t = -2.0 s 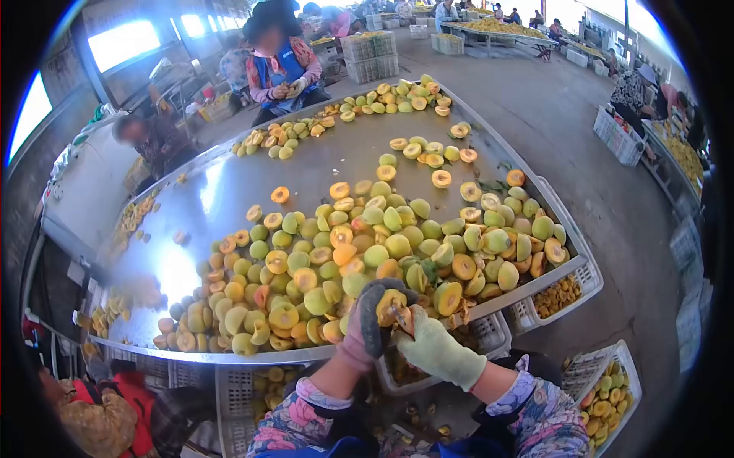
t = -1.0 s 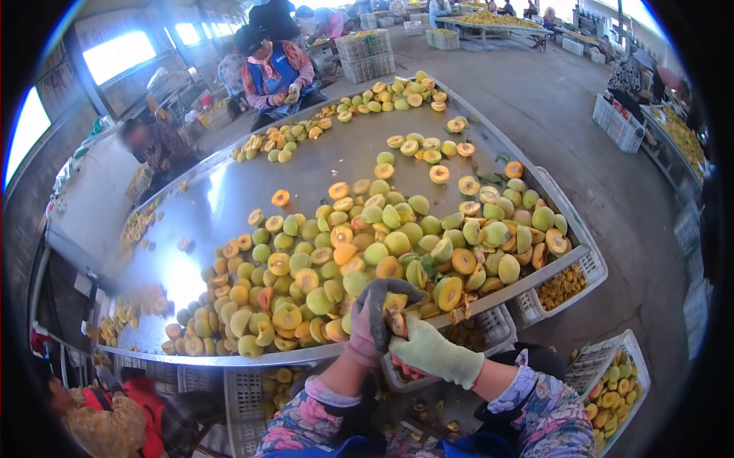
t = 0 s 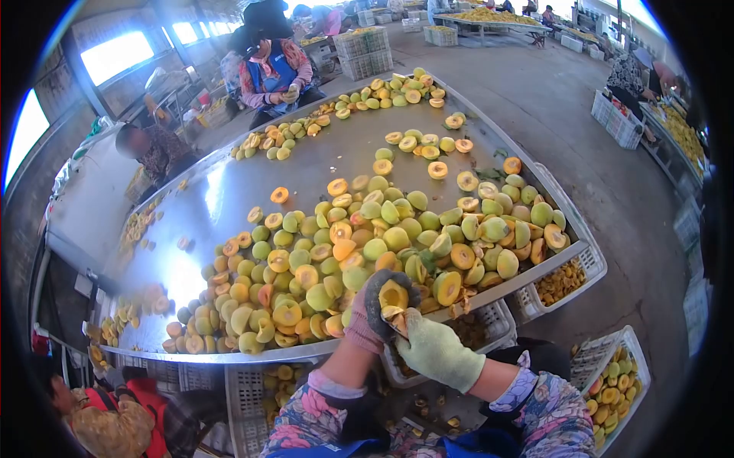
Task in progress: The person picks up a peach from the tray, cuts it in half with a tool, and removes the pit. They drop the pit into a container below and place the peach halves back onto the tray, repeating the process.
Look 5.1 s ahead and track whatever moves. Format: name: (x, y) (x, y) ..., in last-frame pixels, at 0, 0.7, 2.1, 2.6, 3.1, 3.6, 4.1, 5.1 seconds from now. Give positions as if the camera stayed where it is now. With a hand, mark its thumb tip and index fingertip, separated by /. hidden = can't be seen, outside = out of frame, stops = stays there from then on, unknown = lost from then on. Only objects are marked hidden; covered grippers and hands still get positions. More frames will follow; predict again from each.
small pitting knife: (399, 324) (450, 330) (455, 318) (455, 318) (454, 323) (465, 318) (465, 311) (480, 166)
yellow peach half: (393, 297) (429, 335) (429, 326) (434, 333) (433, 333) (407, 339) hidden hidden
left hand: (385, 283)/(397, 277) (435, 345)/(430, 323) (434, 334)/(428, 327) (436, 334)/(427, 336) (427, 337)/(427, 328) (390, 297)/(423, 304) (268, 369)/(258, 360) (428, 298)/(435, 277)
right hand: (399, 338)/(409, 322) (458, 345)/(464, 335) (459, 340)/(464, 324) (459, 332)/(458, 324) (461, 339)/(463, 326) (460, 328)/(469, 317) (464, 324)/(476, 318) (477, 188)/(485, 178)

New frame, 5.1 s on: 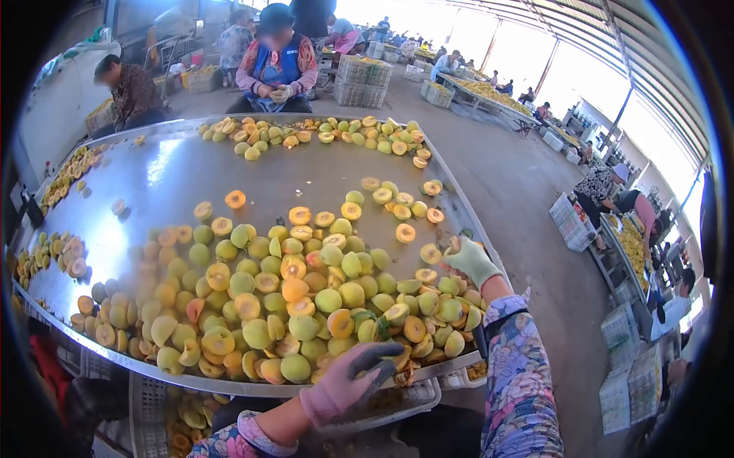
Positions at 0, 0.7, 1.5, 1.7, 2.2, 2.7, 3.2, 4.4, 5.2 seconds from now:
small pitting knife: (452, 245) (402, 365) (375, 376) (369, 379) (366, 381) (365, 384) (371, 388) (404, 399) (430, 255)
yellow peach half: (446, 263) (366, 361) (361, 358) (364, 361) (361, 362) (363, 362) (369, 368) hidden hidden
left hand: (393, 373)/(402, 353) (366, 371)/(379, 337) (378, 365)/(365, 349) (382, 368)/(373, 346) (375, 375)/(377, 349) (379, 362)/(372, 351) (387, 365)/(378, 359) (245, 389)/(242, 381) (378, 368)/(382, 337)
right hand: (443, 265)/(452, 258) (395, 378)/(400, 368) (372, 391)/(382, 378) (365, 397)/(368, 385) (363, 400)/(365, 394) (360, 403)/(358, 396) (369, 408)/(366, 409) (410, 415)/(417, 401) (434, 270)/(438, 267)

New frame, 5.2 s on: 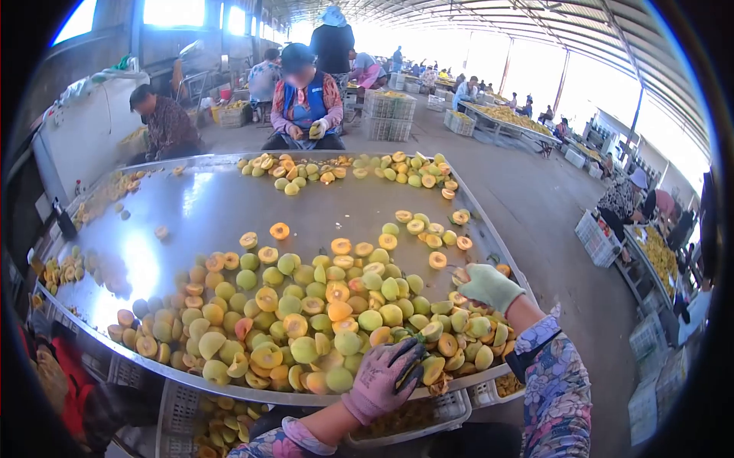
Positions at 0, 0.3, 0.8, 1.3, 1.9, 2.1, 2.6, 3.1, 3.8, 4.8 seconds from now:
small pitting knife: (460, 276) (399, 236) (397, 256) (377, 228) (345, 231) (388, 296) (427, 382) (413, 381) (402, 394) (404, 397)
orange peach half: (388, 242) (388, 242) hidden hidden hidden hidden (384, 360) (380, 369) (372, 376) (375, 376)
left hand: (416, 374)/(420, 346) (413, 375)/(414, 344) (409, 379)/(411, 354) (417, 378)/(417, 357) (372, 341)/(366, 319) (348, 319)/(387, 327) (404, 370)/(411, 354) (411, 377)/(414, 359) (410, 377)/(411, 366) (405, 362)/(412, 369)
right hand: (464, 289)/(467, 287) (407, 244)/(408, 237) (403, 256)/(402, 252) (379, 240)/(384, 234) (342, 248)/(355, 230) (375, 328)/(387, 291) (423, 392)/(430, 384) (412, 392)/(421, 382) (394, 410)/(399, 408) (397, 411)/(399, 415)

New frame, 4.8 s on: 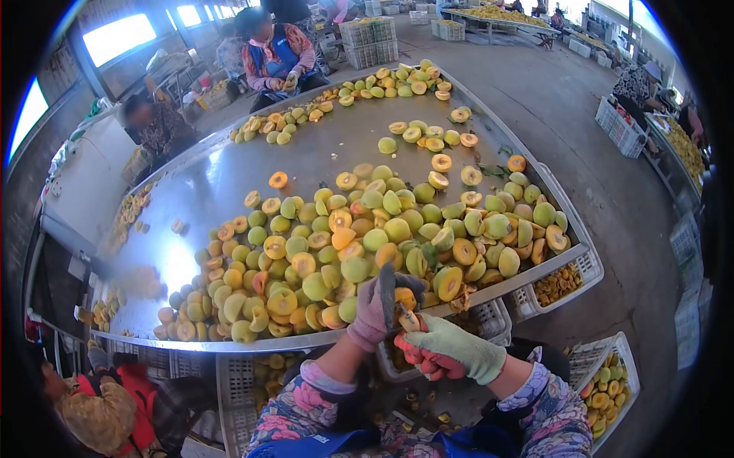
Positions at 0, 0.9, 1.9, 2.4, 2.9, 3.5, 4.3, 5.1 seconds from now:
small pitting knife: (409, 321) (414, 332) (459, 280) (448, 148) (423, 147) (449, 271) (409, 297) (399, 305)
orange peach half: (442, 163) (442, 163) (442, 163) (442, 163) (426, 212) (405, 272) (392, 286) (389, 292)
left hand: (401, 279)/(416, 286) (394, 270)/(410, 280) (334, 344)/(328, 324) (415, 295)/(416, 268) (400, 282)/(395, 250) (365, 263)/(398, 249) (374, 270)/(398, 259) (372, 265)/(405, 276)
right hand: (403, 338)/(407, 342) (420, 341)/(426, 327) (454, 294)/(469, 285) (445, 163)/(458, 160) (421, 167)/(432, 155) (443, 286)/(442, 270) (405, 310)/(416, 300) (390, 325)/(394, 329)

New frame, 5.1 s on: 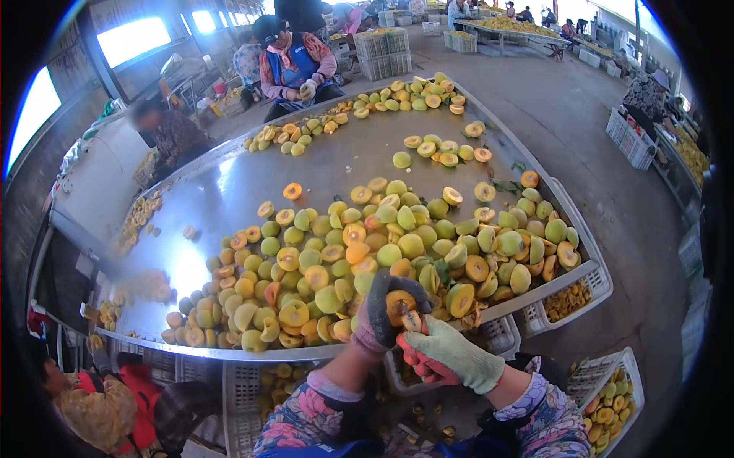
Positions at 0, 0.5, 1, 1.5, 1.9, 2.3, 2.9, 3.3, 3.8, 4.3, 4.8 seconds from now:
small pitting knife: (412, 322) (410, 331) (415, 333) (415, 332) (418, 328) (434, 349) (475, 319) (477, 282) (414, 154) (394, 158) (452, 174)
green-skinned peach half: (401, 159) (401, 159) (401, 159) (401, 159) (401, 159) (401, 159) (401, 159) (401, 159) (401, 159) (418, 173) (447, 201)
left hand: (386, 282)/(418, 293) (419, 316)/(420, 297) (422, 317)/(416, 278) (428, 314)/(415, 275) (422, 298)/(420, 285) (393, 283)/(421, 282) (388, 332)/(390, 312) (301, 367)/(294, 354) (425, 325)/(426, 294) (408, 318)/(407, 290) (425, 309)/(425, 278)
right hand: (402, 341)/(406, 344) (404, 345)/(413, 343) (408, 351)/(414, 347) (411, 353)/(415, 342) (418, 343)/(430, 331) (443, 346)/(450, 339) (476, 333)/(485, 319) (470, 293)/(483, 288) (420, 167)/(427, 157) (390, 169)/(393, 154) (446, 184)/(448, 182)

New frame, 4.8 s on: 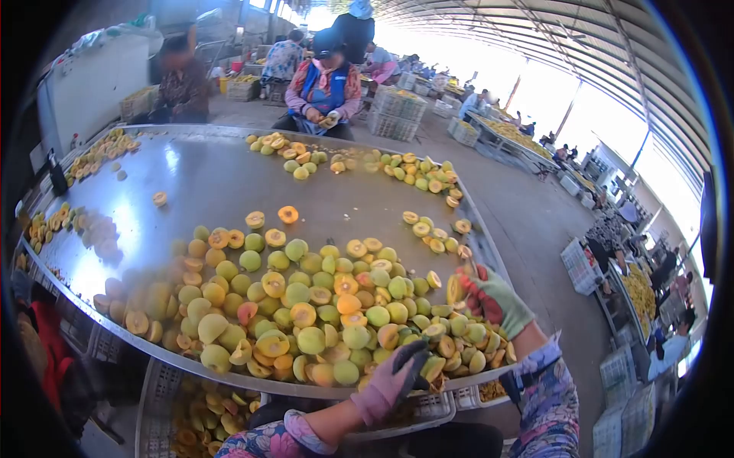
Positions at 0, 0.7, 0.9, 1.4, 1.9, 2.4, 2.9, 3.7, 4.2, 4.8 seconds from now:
small pitting knife: (469, 271) (455, 406) (435, 413) (410, 405) (396, 398) (401, 400) (397, 401) (386, 402) (381, 399) (397, 411)
green-skinned peach half: (455, 290) (413, 399) (404, 399) (397, 393) (388, 393) (393, 390) (387, 391) (381, 388) (380, 387) (400, 399)
left hand: (428, 372)/(425, 347) (411, 395)/(428, 385) (418, 414)/(426, 383) (388, 378)/(409, 375) (382, 376)/(397, 374) (407, 394)/(412, 379) (400, 396)/(402, 374) (397, 392)/(398, 381) (397, 399)/(399, 384) (412, 385)/(413, 386)
right hand: (465, 278)/(461, 275) (442, 420)/(447, 408) (426, 426)/(434, 418) (404, 417)/(419, 406) (396, 415)/(408, 404) (394, 415)/(404, 404) (390, 415)/(399, 399) (374, 417)/(389, 400) (374, 414)/(389, 402) (381, 430)/(380, 422)

